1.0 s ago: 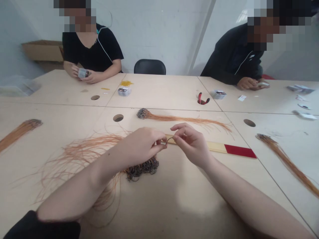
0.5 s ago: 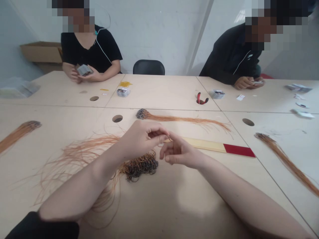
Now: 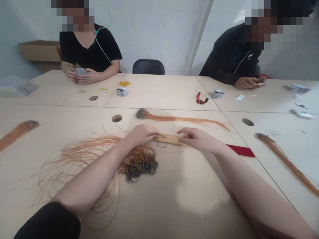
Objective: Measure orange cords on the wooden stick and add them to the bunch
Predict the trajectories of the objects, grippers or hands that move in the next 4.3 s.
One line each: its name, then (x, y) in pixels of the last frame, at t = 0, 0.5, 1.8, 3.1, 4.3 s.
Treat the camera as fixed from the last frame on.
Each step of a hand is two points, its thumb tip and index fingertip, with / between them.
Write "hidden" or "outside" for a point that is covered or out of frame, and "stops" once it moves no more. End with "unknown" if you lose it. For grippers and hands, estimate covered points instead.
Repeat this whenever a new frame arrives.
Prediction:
right hand: (179, 139)/(178, 134) (177, 142)/(175, 139) (175, 146)/(173, 142) (174, 140)/(172, 142) (186, 135)/(188, 139)

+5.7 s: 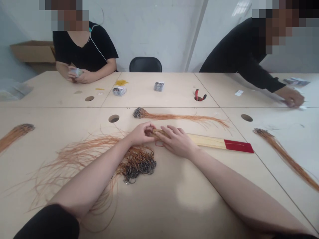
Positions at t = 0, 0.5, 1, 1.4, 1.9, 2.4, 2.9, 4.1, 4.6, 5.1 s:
wooden stick with red end: (202, 141) (202, 140) (201, 140) (202, 140) (202, 141) (201, 141) (202, 142) (212, 147) (211, 148) (202, 135)
orange cord with hook: (201, 138) (200, 137) (200, 138) (200, 138) (200, 139) (200, 139) (200, 141) (206, 146) (206, 149) (167, 138)
left hand: (157, 140)/(157, 131) (154, 139)/(160, 137) (155, 139)/(159, 139) (155, 139)/(159, 140) (155, 139)/(157, 140) (155, 139)/(159, 140) (156, 140)/(161, 140) (157, 138)/(163, 139) (158, 137)/(165, 136) (162, 143)/(162, 143)
right hand: (164, 142)/(157, 133) (168, 141)/(159, 133) (167, 141)/(158, 133) (169, 141)/(159, 132) (167, 142)/(158, 132) (167, 141)/(158, 131) (162, 136)/(160, 134) (166, 138)/(174, 141) (166, 138)/(173, 139) (170, 134)/(169, 127)

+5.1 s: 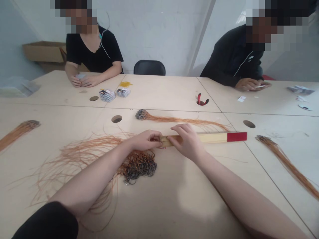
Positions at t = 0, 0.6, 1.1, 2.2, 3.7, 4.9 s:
wooden stick with red end: (204, 139) (205, 141) (203, 140) (208, 143) stops
left hand: (164, 145)/(164, 145) (164, 146)/(164, 147) (160, 142)/(161, 143) (155, 140)/(157, 143) (161, 141)/(159, 145) (161, 142)/(159, 146)
right hand: (171, 137)/(171, 130) (172, 140)/(165, 140) (172, 141)/(164, 136) (169, 145)/(165, 137) stops

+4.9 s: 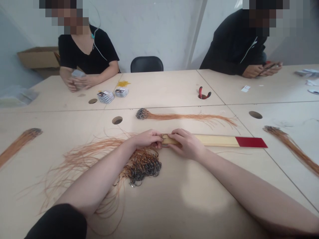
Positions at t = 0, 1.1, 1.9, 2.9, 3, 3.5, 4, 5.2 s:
wooden stick with red end: (212, 141) (221, 137) (213, 143) stops
orange cord with hook: (167, 137) (190, 125) (195, 174) (194, 174) (194, 175) (195, 171) stops
left hand: (164, 141)/(162, 145) (162, 136)/(164, 142) (148, 124)/(154, 124) (154, 132)/(155, 132) (154, 132)/(155, 133) (157, 135)/(159, 132) (163, 138)/(164, 130) (163, 137)/(164, 131)
right hand: (171, 145)/(168, 137) (193, 143)/(191, 127) (170, 148)/(167, 142) (170, 149)/(167, 143) (171, 148)/(166, 144) (174, 144)/(167, 135) stops

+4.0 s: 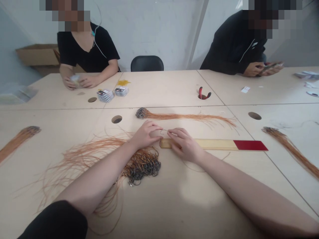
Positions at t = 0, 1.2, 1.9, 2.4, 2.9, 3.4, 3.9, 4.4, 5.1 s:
orange cord with hook: (194, 170) (194, 171) (195, 171) (191, 156) (183, 118) (183, 117) (183, 117) (182, 117) hidden
left hand: (162, 138)/(164, 130) (162, 137)/(164, 131) (162, 137)/(164, 131) (160, 132)/(160, 128) (144, 116)/(143, 114) (139, 111)/(139, 110) (141, 113)/(140, 110) (136, 113)/(137, 111) (132, 114)/(133, 114)
right hand: (173, 144)/(166, 134) (173, 144)/(165, 134) (172, 145)/(165, 134) (173, 143)/(167, 135) (194, 124)/(192, 116) (192, 125)/(189, 117) (193, 125)/(191, 118) (193, 125)/(191, 117) (159, 155)/(154, 153)

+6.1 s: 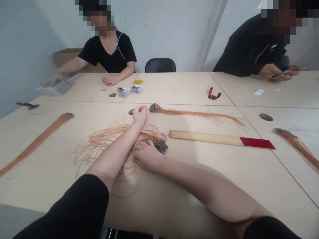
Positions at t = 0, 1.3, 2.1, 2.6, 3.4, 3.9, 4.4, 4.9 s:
orange cord with hook: hidden hidden hidden (148, 155) (152, 157) (197, 117) (182, 123) (170, 128)
left hand: (146, 106)/(146, 107) (146, 106)/(147, 108) (146, 106)/(148, 108) (147, 106)/(148, 108) (147, 107)/(148, 108) (148, 107)/(149, 108) (155, 110)/(156, 110) (168, 127)/(170, 126)
right hand: (135, 159)/(137, 159) (132, 156)/(137, 151) (145, 157)/(147, 159) (148, 156)/(149, 156) (155, 157)/(156, 160) (219, 117)/(218, 119) unknown

